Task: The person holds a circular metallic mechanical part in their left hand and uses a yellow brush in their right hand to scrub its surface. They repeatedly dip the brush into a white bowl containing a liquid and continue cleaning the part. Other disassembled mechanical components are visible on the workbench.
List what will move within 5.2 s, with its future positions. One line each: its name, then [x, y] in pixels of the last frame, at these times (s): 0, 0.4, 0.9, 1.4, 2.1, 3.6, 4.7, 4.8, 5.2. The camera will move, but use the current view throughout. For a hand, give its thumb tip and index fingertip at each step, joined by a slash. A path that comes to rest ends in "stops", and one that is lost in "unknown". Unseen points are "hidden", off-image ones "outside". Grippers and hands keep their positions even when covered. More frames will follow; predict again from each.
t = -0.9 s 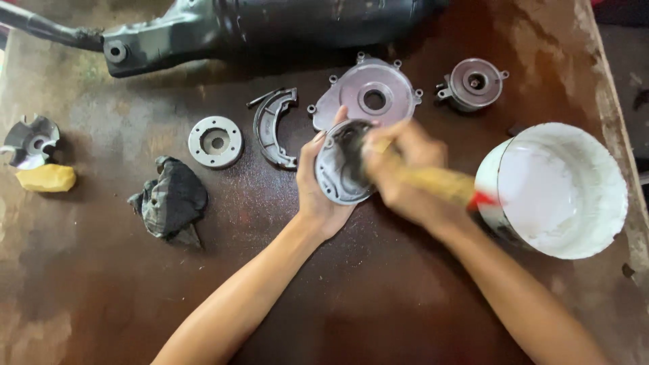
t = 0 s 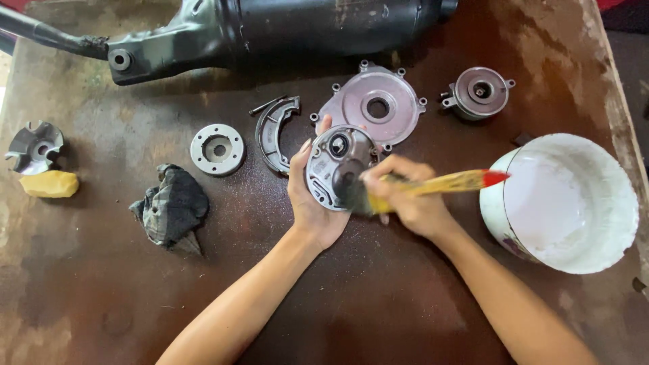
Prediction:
yellow brush with red tip: [421, 189] [427, 193] [431, 188] [427, 188] [409, 209] [415, 196] [426, 189] [419, 202] [418, 198]
right hand: [365, 187]/[362, 188] [385, 160]/[384, 158] [382, 159]/[383, 161] [370, 175]/[375, 174] [366, 186]/[375, 179] [357, 184]/[361, 176] [366, 176]/[369, 169] [387, 157]/[391, 155] [361, 187]/[365, 181]

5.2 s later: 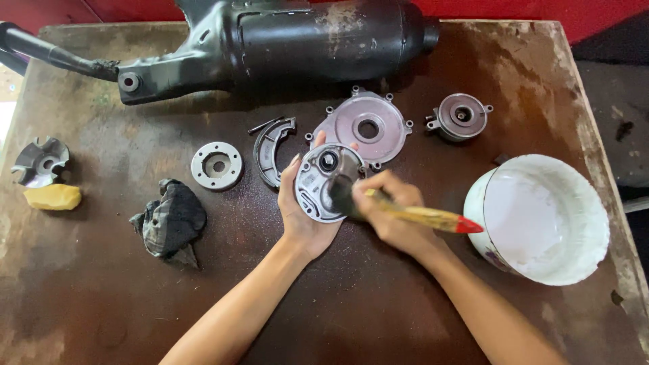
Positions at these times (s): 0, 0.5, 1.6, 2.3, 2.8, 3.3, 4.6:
yellow brush with red tip: [406, 213] [401, 215] [397, 224] [408, 205] [411, 205] [407, 203] [402, 206]
left hand: [298, 156]/[326, 129] [297, 157]/[326, 130] [307, 160]/[339, 134] stops
right hand: [353, 202]/[356, 196] [363, 189]/[367, 182] [351, 197]/[355, 181] [372, 174]/[374, 165] [360, 185]/[360, 179] [349, 207]/[346, 198] [352, 209]/[348, 201]

